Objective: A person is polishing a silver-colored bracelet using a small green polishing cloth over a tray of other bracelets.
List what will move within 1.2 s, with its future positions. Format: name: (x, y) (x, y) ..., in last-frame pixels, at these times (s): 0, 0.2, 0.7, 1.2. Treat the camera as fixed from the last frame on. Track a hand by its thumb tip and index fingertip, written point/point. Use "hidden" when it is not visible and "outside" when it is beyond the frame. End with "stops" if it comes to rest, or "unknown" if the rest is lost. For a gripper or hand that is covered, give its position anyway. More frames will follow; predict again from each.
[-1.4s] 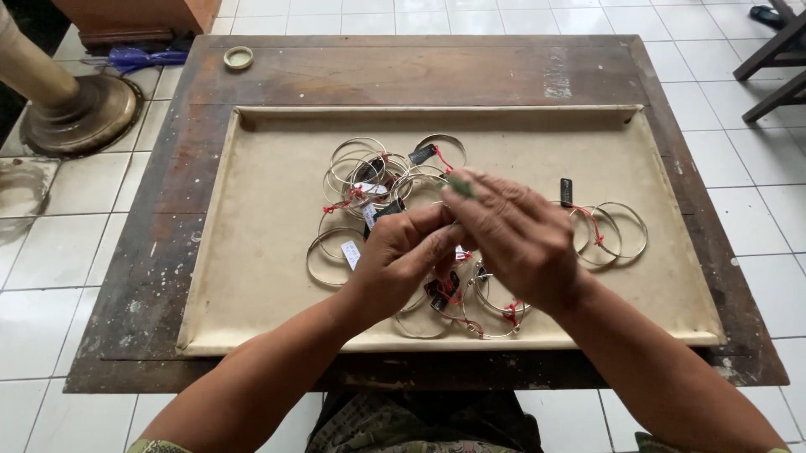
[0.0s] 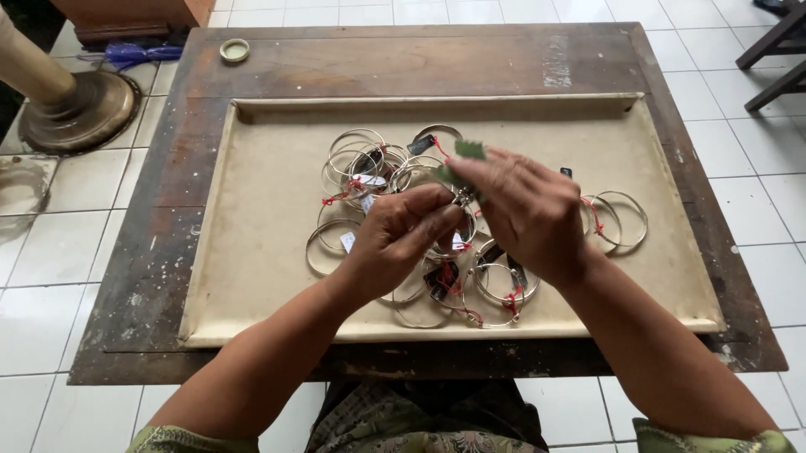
small green polishing cloth: (463, 159) (467, 157) (479, 153) (526, 141)
silver bangle bracelet set: (461, 201) (475, 194) (481, 196) (517, 199)
left hand: (461, 210)/(465, 236) (463, 216)/(468, 232) (466, 220)/(469, 236) (537, 398)/(585, 341)
right hand: (478, 181)/(445, 161) (479, 164)/(458, 153) (484, 162)/(467, 144) (521, 159)/(514, 134)

